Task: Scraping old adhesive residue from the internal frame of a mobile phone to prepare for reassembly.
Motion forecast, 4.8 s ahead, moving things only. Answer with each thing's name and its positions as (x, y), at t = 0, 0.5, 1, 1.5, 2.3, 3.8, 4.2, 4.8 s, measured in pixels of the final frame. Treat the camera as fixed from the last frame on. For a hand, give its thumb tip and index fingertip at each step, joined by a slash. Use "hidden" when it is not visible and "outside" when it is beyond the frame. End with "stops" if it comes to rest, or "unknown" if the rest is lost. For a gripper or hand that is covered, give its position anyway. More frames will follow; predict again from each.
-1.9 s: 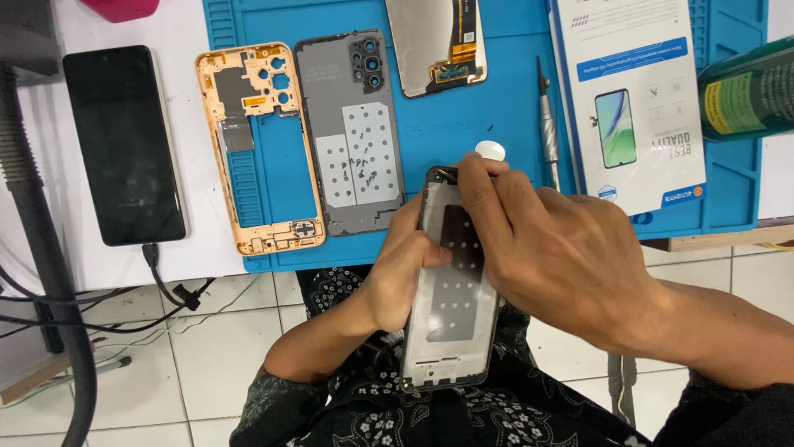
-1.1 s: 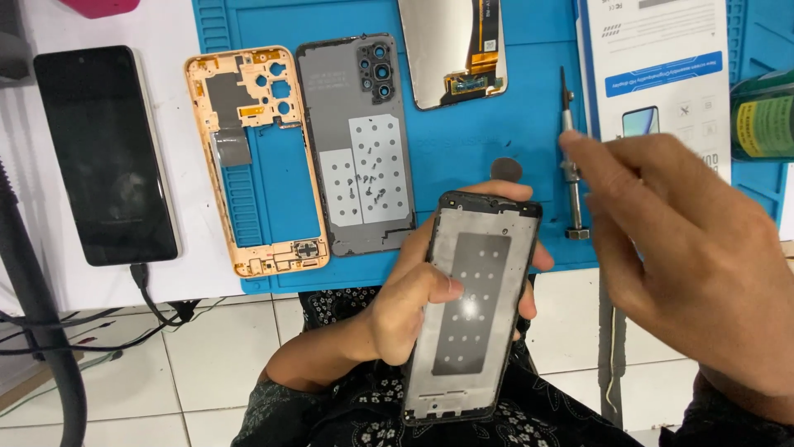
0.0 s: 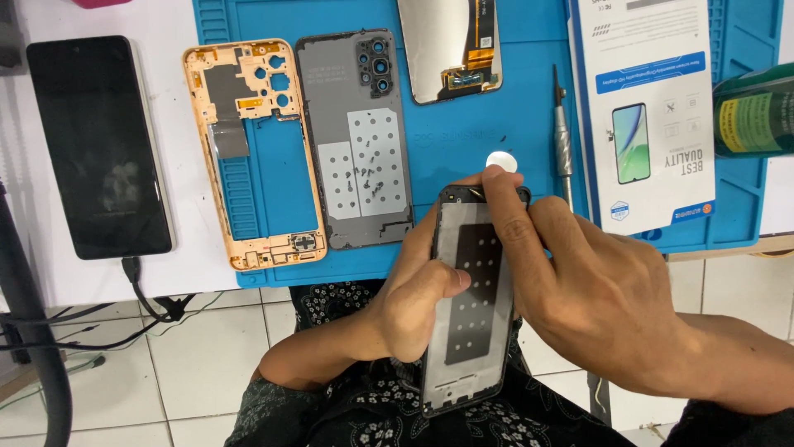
phone chassis with silver plate and black rim: (473, 299) (467, 299) (471, 301) (474, 301) (478, 301) (481, 306) (479, 310) (486, 310)
left hand: (469, 271)/(509, 181) (466, 268)/(509, 183) (462, 270)/(513, 191) (467, 274)/(518, 199) (480, 272)/(528, 188) (478, 279)/(524, 192) (481, 283)/(528, 199) (482, 284)/(524, 192)
right hand: (527, 216)/(494, 173) (516, 232)/(492, 185) (537, 220)/(491, 177) (536, 213)/(487, 175) (581, 230)/(560, 188) (541, 257)/(495, 187) (545, 225)/(501, 187) (550, 260)/(495, 186)

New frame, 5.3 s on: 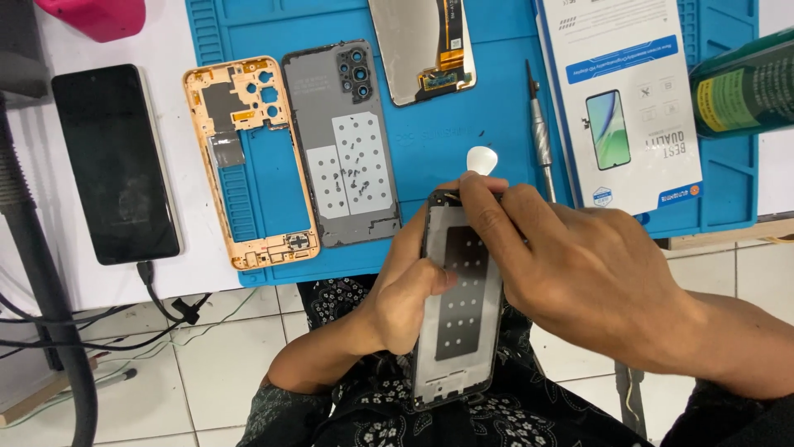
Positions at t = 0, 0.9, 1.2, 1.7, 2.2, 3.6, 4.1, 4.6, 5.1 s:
small red-handled scraping blade: (458, 199) (457, 194) (454, 196) (458, 196) (456, 194) (460, 204) (458, 198) (470, 216) (492, 205)
left hand: (460, 263)/(500, 188) (448, 271)/(483, 180) (448, 268)/(485, 178) (450, 269)/(488, 180) (447, 269)/(487, 181) (450, 272)/(498, 187) (454, 264)/(494, 185) (460, 273)/(505, 195) (454, 268)/(495, 186)
right hand: (513, 217)/(470, 179) (499, 235)/(467, 193) (499, 230)/(468, 192) (511, 229)/(474, 194) (507, 227)/(472, 193) (491, 234)/(477, 201) (505, 226)/(475, 199) (489, 242)/(483, 209) (556, 241)/(496, 186)

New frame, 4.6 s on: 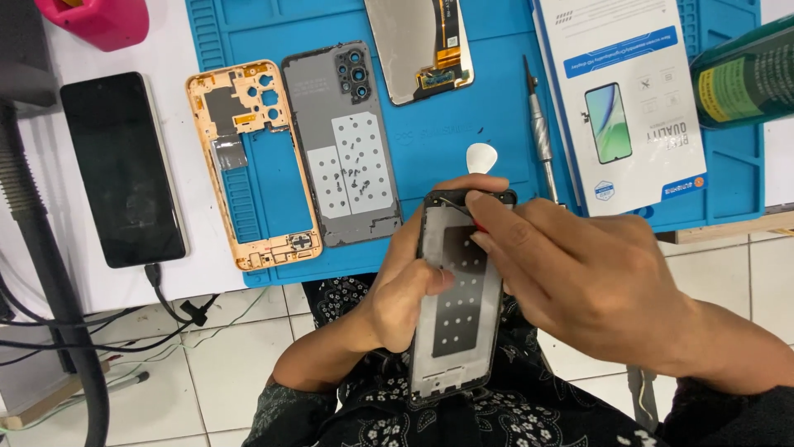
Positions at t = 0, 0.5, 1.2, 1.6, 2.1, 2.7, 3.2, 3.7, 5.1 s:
small red-handled scraping blade: (466, 212) (489, 201) (473, 203) (472, 198) (472, 203) (463, 200) (464, 195) (466, 193) (476, 194)
right hand: (486, 238)/(479, 204) (554, 235)/(492, 182) (543, 252)/(482, 197) (550, 244)/(477, 189) (553, 240)/(480, 190) (524, 239)/(477, 189) (509, 243)/(472, 180) (519, 230)/(476, 184) (553, 245)/(484, 183)

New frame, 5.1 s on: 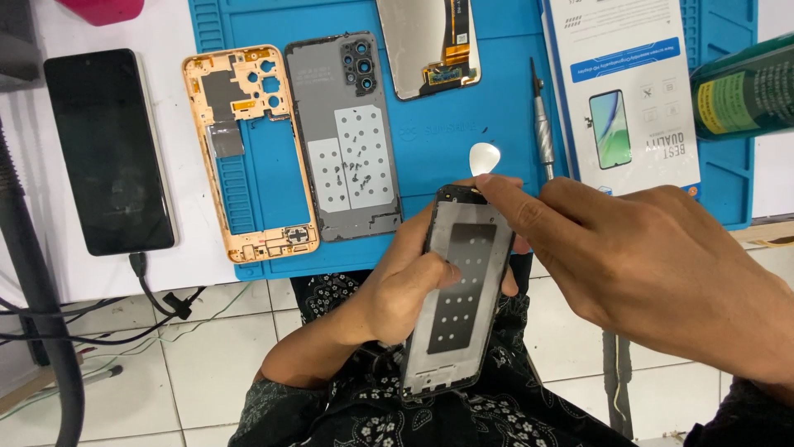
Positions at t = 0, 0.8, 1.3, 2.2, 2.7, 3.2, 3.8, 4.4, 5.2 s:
small red-handled scraping blade: (479, 192) (481, 194) (476, 197) (480, 198) (476, 200) (475, 202) (471, 202) (471, 202) (507, 186)
left hand: (461, 261)/(508, 188) (465, 267)/(513, 192) (470, 264)/(512, 195) (468, 273)/(514, 196) (468, 273)/(515, 198) (473, 275)/(516, 219) (467, 269)/(509, 236) (467, 273)/(502, 241) (464, 267)/(508, 217)
right hand: (553, 247)/(489, 182) (560, 250)/(490, 183) (548, 254)/(487, 188) (556, 254)/(487, 187) (534, 245)/(486, 193) (533, 245)/(485, 196) (520, 238)/(483, 197) (516, 235)/(482, 194) (470, 202)/(474, 198)

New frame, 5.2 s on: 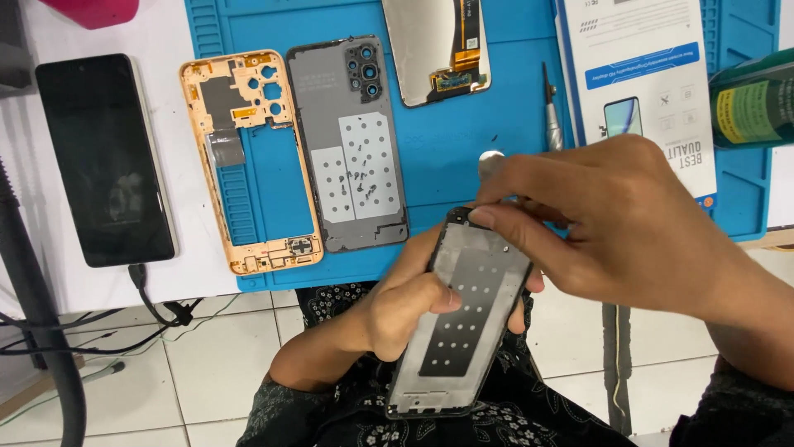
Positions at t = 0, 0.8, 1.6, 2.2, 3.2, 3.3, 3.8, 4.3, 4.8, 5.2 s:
small red-handled scraping blade: (521, 202) (483, 204) (466, 207) (463, 207) (472, 217) (463, 212) (457, 211) (459, 209) (484, 213) (479, 210)
left hand: (476, 286)/(520, 232) (458, 270)/(506, 188) (456, 274)/(505, 196) (453, 285)/(505, 200) (457, 288)/(514, 203) (461, 278)/(514, 202) (458, 286)/(512, 204) (457, 291)/(512, 204) stops
right hand: (482, 218)/(486, 213) (526, 254)/(494, 195) (519, 234)/(479, 198) (507, 244)/(473, 203) (516, 263)/(487, 219) (505, 265)/(473, 213) (507, 249)/(469, 205) (500, 263)/(470, 213) (516, 250)/(493, 206) (530, 266)/(494, 213)

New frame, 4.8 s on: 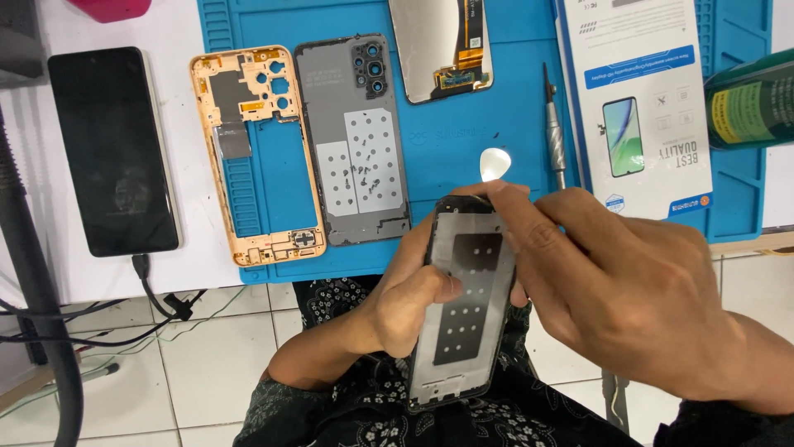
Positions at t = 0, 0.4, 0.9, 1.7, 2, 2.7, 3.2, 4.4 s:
phone chassis with silver plate and black rim: (464, 303) (467, 302) (470, 306) (466, 307) (467, 307) (464, 307) (465, 310) (439, 340)
small red-handled scraping blade: (490, 204) (485, 203) (483, 211) (479, 215) (488, 210) (477, 209) (518, 184) (567, 221)
left hand: (466, 278)/(518, 196) (469, 281)/(521, 195) (476, 282)/(527, 207) (467, 287)/(523, 233) (470, 288)/(525, 242) (476, 285)/(521, 262) (476, 292)/(541, 220) (452, 317)/(539, 256)
right hand: (521, 242)/(500, 196) (534, 259)/(500, 205) (546, 264)/(500, 209) (548, 251)/(496, 206) (554, 256)/(506, 203) (557, 251)/(498, 201) (561, 224)/(529, 174) (564, 246)/(526, 176)

